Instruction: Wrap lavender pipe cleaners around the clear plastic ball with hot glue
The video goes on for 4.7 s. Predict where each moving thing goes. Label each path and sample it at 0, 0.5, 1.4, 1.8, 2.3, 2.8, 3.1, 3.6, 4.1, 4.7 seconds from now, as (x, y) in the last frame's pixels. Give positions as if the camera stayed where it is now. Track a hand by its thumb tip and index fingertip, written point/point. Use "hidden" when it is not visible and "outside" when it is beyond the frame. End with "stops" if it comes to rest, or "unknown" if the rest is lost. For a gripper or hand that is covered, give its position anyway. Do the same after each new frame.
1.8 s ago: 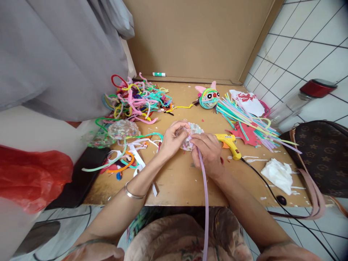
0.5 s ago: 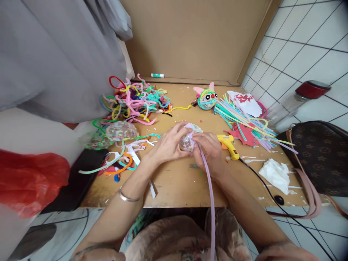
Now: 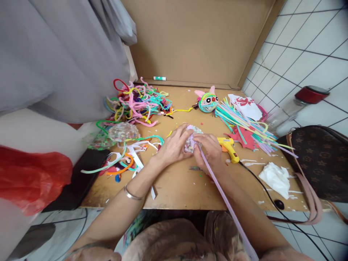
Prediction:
long lavender pipe cleaner: (223, 196) (210, 188) (230, 191) (231, 185) (226, 192) (217, 190) (215, 190) (216, 193) (218, 197) (218, 197)
left hand: (191, 150)/(193, 132) (190, 151)/(194, 130) (188, 151)/(190, 128) (187, 151)/(188, 127) (187, 151)/(187, 127) (188, 151)/(189, 126) (188, 151)/(190, 127) (188, 151)/(190, 128) (188, 155)/(193, 130) (188, 154)/(194, 132)

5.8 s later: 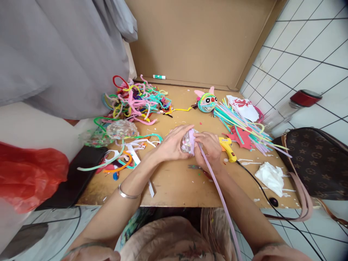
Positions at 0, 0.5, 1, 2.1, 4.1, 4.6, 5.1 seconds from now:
long lavender pipe cleaner: (220, 194) (219, 195) (219, 195) (210, 196) (198, 172) stops
yellow hot glue gun: (227, 146) (227, 146) (227, 146) (227, 146) (236, 124) (219, 123) (215, 124)
right hand: (197, 144)/(193, 144) (197, 145)/(193, 143) (197, 145)/(193, 142) (198, 148)/(194, 148) (229, 127)/(232, 130) (216, 130)/(222, 129) (213, 131)/(219, 126)

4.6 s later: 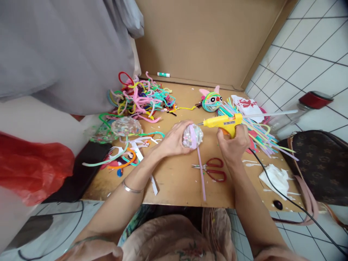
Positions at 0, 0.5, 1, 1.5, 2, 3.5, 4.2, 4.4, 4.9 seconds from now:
yellow hot glue gun: (225, 123) (221, 124) (221, 124) (221, 124) (223, 123) (223, 123) (224, 124) (228, 124) (228, 136)
right hand: (222, 130)/(228, 129) (219, 131)/(224, 126) (218, 131)/(223, 128) (219, 131)/(223, 129) (220, 131)/(224, 130) (222, 132)/(224, 132) (222, 132)/(225, 131) (223, 131)/(228, 131) (223, 139)/(233, 140)

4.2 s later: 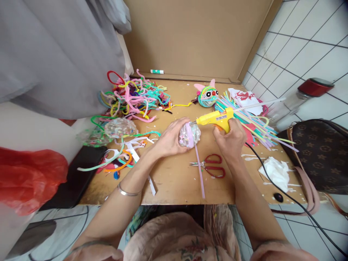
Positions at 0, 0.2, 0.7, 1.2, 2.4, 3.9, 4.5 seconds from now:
long lavender pipe cleaner: (200, 169) (200, 169) (200, 169) (199, 169) (244, 91) (212, 193) (211, 191)
yellow hot glue gun: (218, 119) (222, 119) (225, 132) (229, 135) stops
right hand: (218, 128)/(221, 126) (219, 126)/(225, 126) (220, 135)/(231, 135) (197, 153)/(196, 156) (210, 129)/(209, 136) (197, 143)/(191, 136) (198, 142)/(190, 136)

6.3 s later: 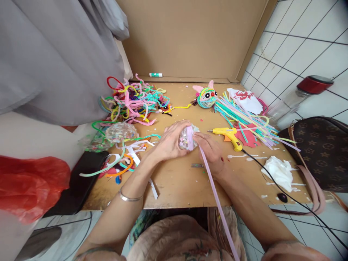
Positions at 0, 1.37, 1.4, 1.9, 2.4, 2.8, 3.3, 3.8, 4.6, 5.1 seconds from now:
long lavender pipe cleaner: (216, 196) (217, 196) (218, 196) (219, 196) (218, 196) (219, 197) (220, 197) (214, 199) (208, 197) (208, 198)
left hand: (187, 150)/(192, 125) (187, 151)/(191, 126) (188, 151)/(192, 126) (189, 151)/(192, 127) (189, 151)/(192, 128) (191, 156)/(192, 128) (190, 150)/(193, 128) (192, 152)/(194, 130) stops
right hand: (200, 144)/(190, 137) (199, 144)/(189, 138) (199, 144)/(189, 139) (199, 145)/(189, 139) (198, 144)/(189, 139) (197, 145)/(188, 139) (198, 145)/(188, 139) (198, 144)/(188, 137) (207, 138)/(198, 129) (221, 136)/(232, 135)

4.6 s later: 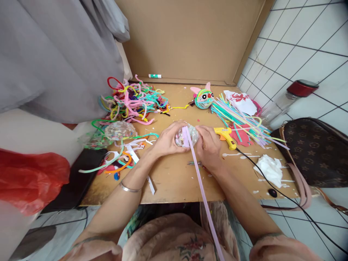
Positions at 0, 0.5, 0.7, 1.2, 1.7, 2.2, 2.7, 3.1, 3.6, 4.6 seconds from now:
long lavender pipe cleaner: (202, 191) (202, 193) (203, 193) (206, 191) (211, 189) (217, 189) (226, 185) (226, 183) (224, 181) (226, 179)
yellow hot glue gun: (226, 136) (220, 132) (221, 132) (224, 122) (218, 120) stops
right hand: (202, 137)/(193, 128) (216, 135)/(227, 135) (219, 136)/(229, 137) (221, 128)/(232, 123) (216, 128)/(223, 121) (213, 129)/(220, 123) stops

